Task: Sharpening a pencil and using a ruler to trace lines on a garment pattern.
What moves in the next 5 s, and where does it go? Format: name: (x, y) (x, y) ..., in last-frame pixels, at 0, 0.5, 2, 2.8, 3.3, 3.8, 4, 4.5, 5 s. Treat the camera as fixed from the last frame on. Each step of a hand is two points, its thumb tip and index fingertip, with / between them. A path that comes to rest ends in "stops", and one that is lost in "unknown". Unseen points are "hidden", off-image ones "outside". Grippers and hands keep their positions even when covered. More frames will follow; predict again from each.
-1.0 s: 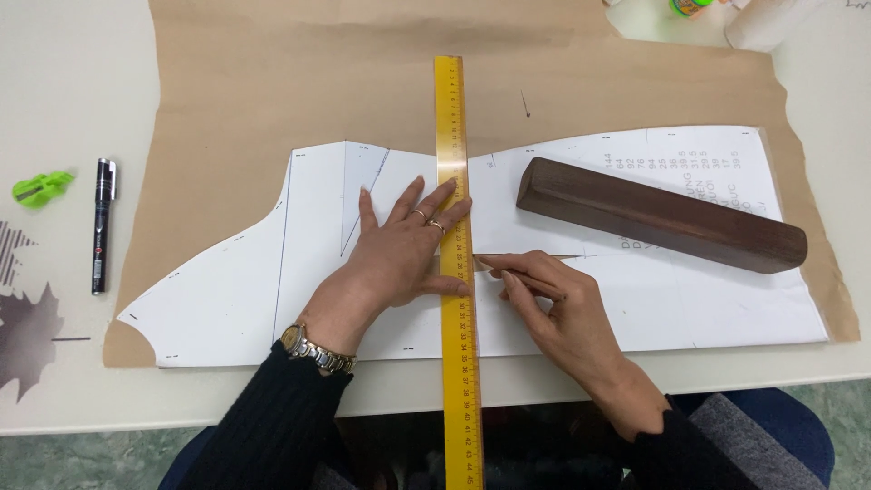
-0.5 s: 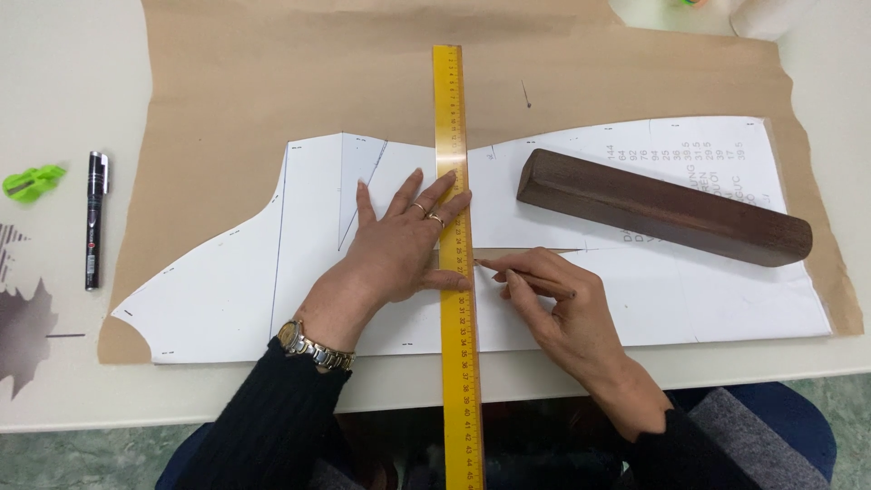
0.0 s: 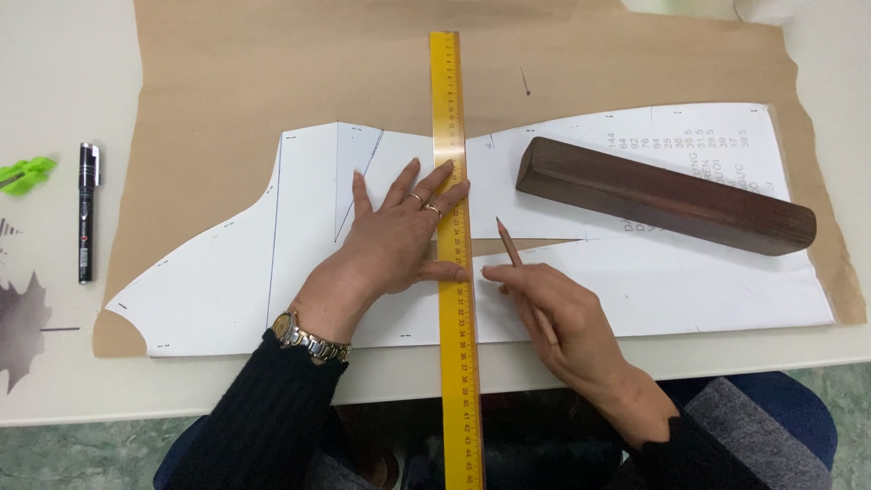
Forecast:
brown wooden pencil: (524, 279) (468, 420) hidden (525, 262) (526, 265) (530, 268) (564, 255) (625, 294) (602, 295)
left hand: (469, 281)/(463, 189) (469, 276)/(465, 181) (471, 280)/(467, 186) (470, 280)/(463, 190) (472, 281)/(465, 190) (471, 282)/(464, 191) (470, 284)/(465, 192) (470, 282)/(466, 195) (463, 319)/(483, 275)
right hand: (514, 292)/(481, 269) (466, 442)/(441, 427) (524, 408)/(499, 380) (506, 258)/(487, 245) (509, 260)/(490, 252) (517, 260)/(498, 257) (560, 251)/(533, 245) (613, 295)/(597, 274) (591, 305)/(569, 284)

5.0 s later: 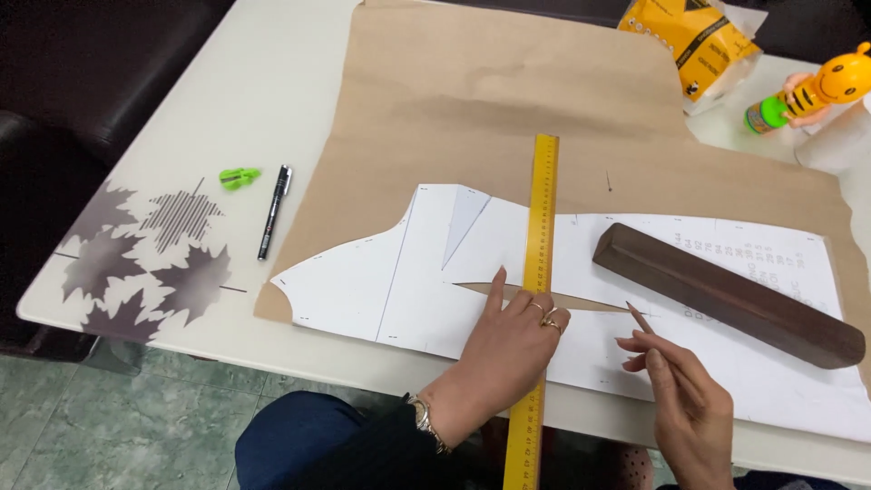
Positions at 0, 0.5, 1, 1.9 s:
yellow ruler: (536, 293) (536, 293) (532, 306) (463, 300)
brown wooden pencil: (663, 350) (579, 356) (561, 357) (497, 353)
left hand: (530, 355)/(555, 319) (457, 310)/(473, 283) (396, 272)/(406, 251) (450, 326)/(445, 267)
right hand: (652, 356)/(633, 337) (525, 401)/(553, 345) (498, 422)/(545, 341) (449, 396)/(478, 334)

